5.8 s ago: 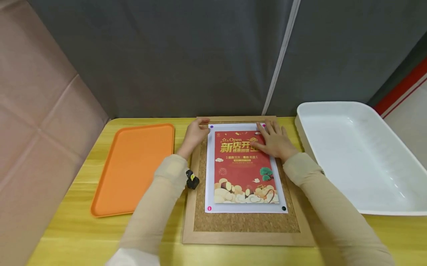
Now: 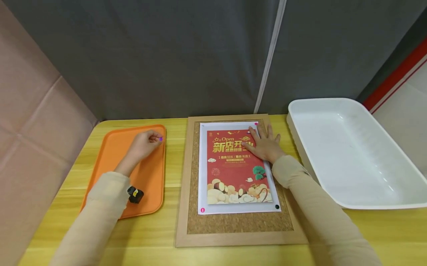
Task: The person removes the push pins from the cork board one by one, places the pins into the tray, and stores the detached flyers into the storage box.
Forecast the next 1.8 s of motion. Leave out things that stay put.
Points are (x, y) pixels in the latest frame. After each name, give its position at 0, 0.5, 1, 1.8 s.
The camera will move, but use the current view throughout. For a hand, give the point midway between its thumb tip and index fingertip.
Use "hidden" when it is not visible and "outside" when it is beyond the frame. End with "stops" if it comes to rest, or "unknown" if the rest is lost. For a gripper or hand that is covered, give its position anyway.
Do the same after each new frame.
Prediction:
purple push pin: (161, 139) (155, 147) (155, 149) hidden
left hand: (159, 139) (154, 149) (154, 150) (160, 146)

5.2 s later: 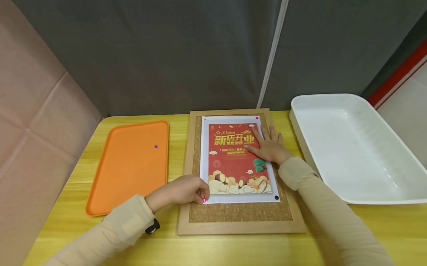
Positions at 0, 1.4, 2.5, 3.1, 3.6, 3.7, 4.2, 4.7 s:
pink push pin: (204, 200) (204, 201) (204, 202) (200, 188) (184, 166) (180, 162) (163, 156) (158, 155)
left hand: (204, 205) (204, 205) (204, 207) (201, 193) (184, 170) (180, 166) (162, 159) (156, 158)

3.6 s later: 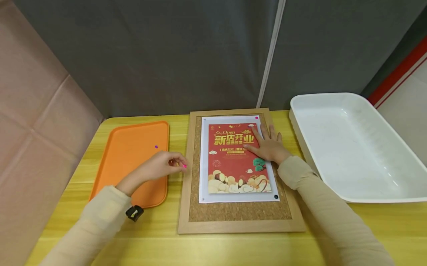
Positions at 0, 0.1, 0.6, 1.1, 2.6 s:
pink push pin: (184, 166) (180, 162) (163, 156) (158, 155) (159, 154)
left hand: (185, 169) (180, 166) (163, 159) (156, 158) (158, 155)

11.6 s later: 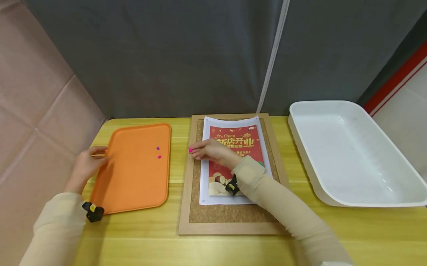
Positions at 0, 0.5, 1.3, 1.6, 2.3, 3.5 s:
pink push pin: (191, 150) (182, 157) (171, 168) (171, 171) stops
orange tray: (133, 168) (133, 168) (141, 165) (145, 164) (150, 161) (151, 161)
left hand: (105, 154) (100, 161) (108, 158) (113, 156) (119, 154) (134, 141)
right hand: (190, 151) (182, 158) (170, 171) (170, 173) (171, 172) (217, 153)

